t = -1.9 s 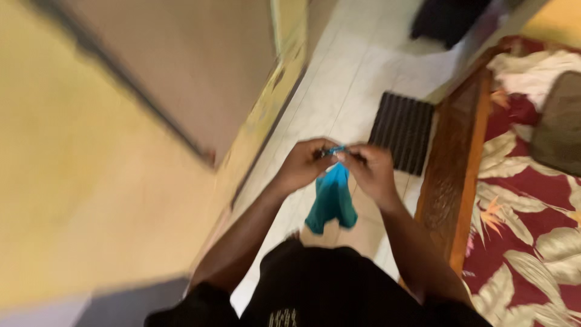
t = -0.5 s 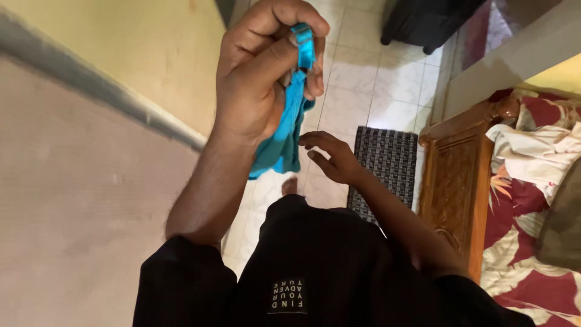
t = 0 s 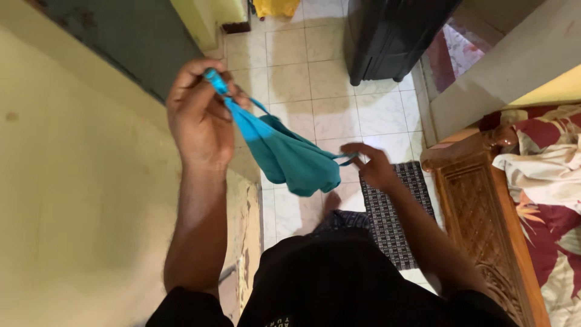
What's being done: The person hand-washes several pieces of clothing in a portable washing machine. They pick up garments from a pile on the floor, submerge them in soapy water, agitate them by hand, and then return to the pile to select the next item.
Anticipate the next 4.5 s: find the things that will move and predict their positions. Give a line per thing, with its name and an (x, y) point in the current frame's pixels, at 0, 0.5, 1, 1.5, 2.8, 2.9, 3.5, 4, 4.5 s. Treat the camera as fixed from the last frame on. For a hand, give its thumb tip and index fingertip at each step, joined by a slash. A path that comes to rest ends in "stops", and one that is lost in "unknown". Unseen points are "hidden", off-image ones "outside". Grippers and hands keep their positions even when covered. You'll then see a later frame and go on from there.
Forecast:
turquoise strappy garment: (289, 159) outside outside outside outside outside outside outside outside
left hand: (210, 77)/(216, 66) outside outside outside outside outside outside outside outside
right hand: (354, 160)/(343, 148) outside outside outside outside outside outside outside outside

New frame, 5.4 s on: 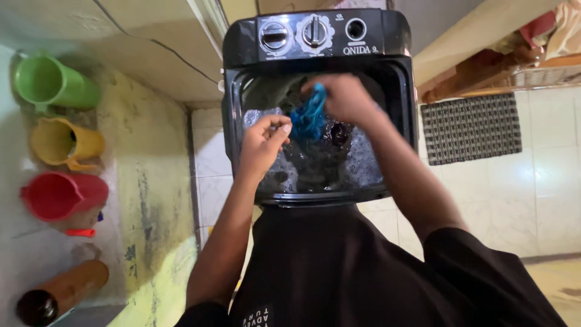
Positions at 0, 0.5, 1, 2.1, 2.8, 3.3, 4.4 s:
turquoise strappy garment: (309, 114) (299, 140) (328, 102) (322, 123) (302, 132) (311, 134) (305, 136)
left hand: (289, 126)/(291, 122) (290, 149)/(290, 147) (290, 126)/(294, 122) (304, 136)/(307, 133) (291, 145)/(293, 142) (295, 138)/(297, 136) (285, 141)/(289, 141)
right hand: (320, 99)/(307, 89) (314, 140)/(311, 139) (359, 79)/(349, 67) (347, 110)/(329, 106) (309, 140)/(300, 125) (321, 130)/(313, 121) (313, 137)/(311, 134)

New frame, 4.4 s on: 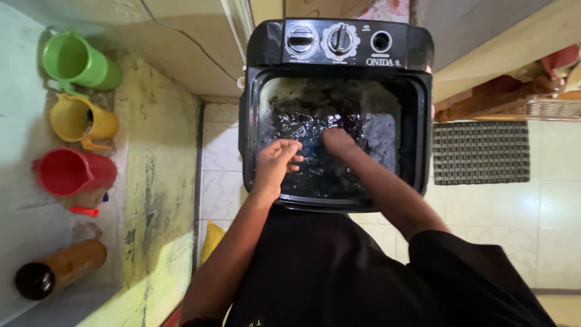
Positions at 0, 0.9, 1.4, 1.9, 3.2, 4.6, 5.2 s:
turquoise strappy garment: (313, 143) (306, 131) (316, 141) (340, 118) (345, 105) (326, 126) (331, 144)
left hand: (295, 145)/(299, 145) (289, 142)/(292, 143) (297, 146)/(300, 147) (303, 131)/(306, 132) (305, 135)/(308, 135) (300, 152)/(304, 152) (304, 158)/(307, 159)
right hand: (322, 144)/(320, 142) (319, 139)/(312, 129) (326, 145)/(325, 139) (373, 88)/(362, 75) (375, 81)/(373, 73) (348, 119)/(354, 106) (349, 129)/(344, 121)

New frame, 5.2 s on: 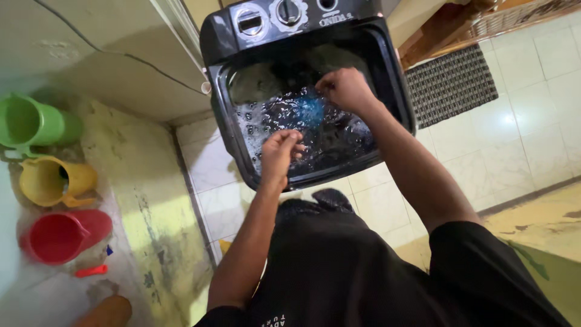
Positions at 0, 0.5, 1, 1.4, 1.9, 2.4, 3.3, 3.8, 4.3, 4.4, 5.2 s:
left hand: (294, 135)/(297, 135) (340, 136)/(344, 138) (326, 150)/(321, 140) (333, 147)/(328, 152) (319, 126)/(315, 130) (346, 103)/(348, 104) outside outside outside outside outside
right hand: (327, 94)/(320, 88) (372, 92)/(368, 87) (353, 137)/(346, 131) (401, 112)/(398, 110) (390, 122)/(385, 119) (402, 139)/(398, 114) outside outside outside outside outside

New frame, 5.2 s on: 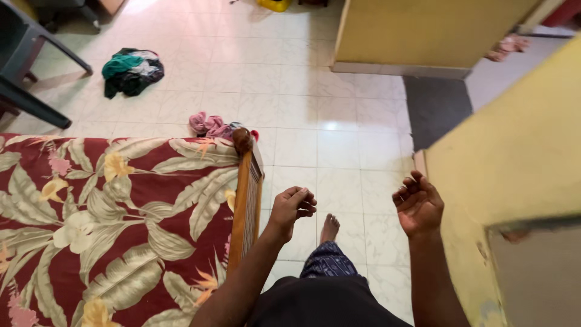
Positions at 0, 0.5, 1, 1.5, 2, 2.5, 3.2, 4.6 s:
left hand: (304, 187)/(310, 195) (295, 74)/(301, 78) outside outside outside outside outside (31, 14)/(38, 18)
right hand: (426, 178)/(415, 173) (368, 29)/(358, 29) outside outside outside outside outside (69, 21)/(73, 26)

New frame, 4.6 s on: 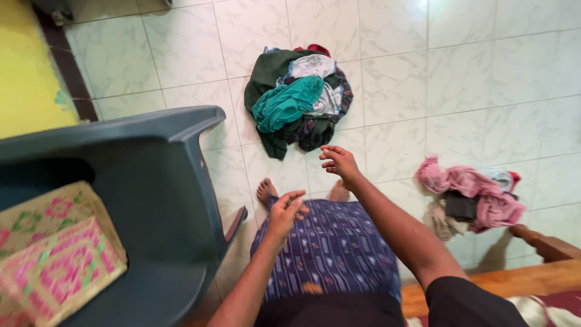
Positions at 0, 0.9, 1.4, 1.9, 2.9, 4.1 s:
teal green shirt: (286, 103) (282, 108) (375, 208) (472, 250) (454, 285) (469, 301)
left hand: (299, 199)/(303, 193) (285, 170)/(286, 163) (398, 310)/(366, 250) outside outside unknown
right hand: (325, 151)/(322, 148) (302, 115)/(301, 111) (472, 250)/(467, 244) unknown

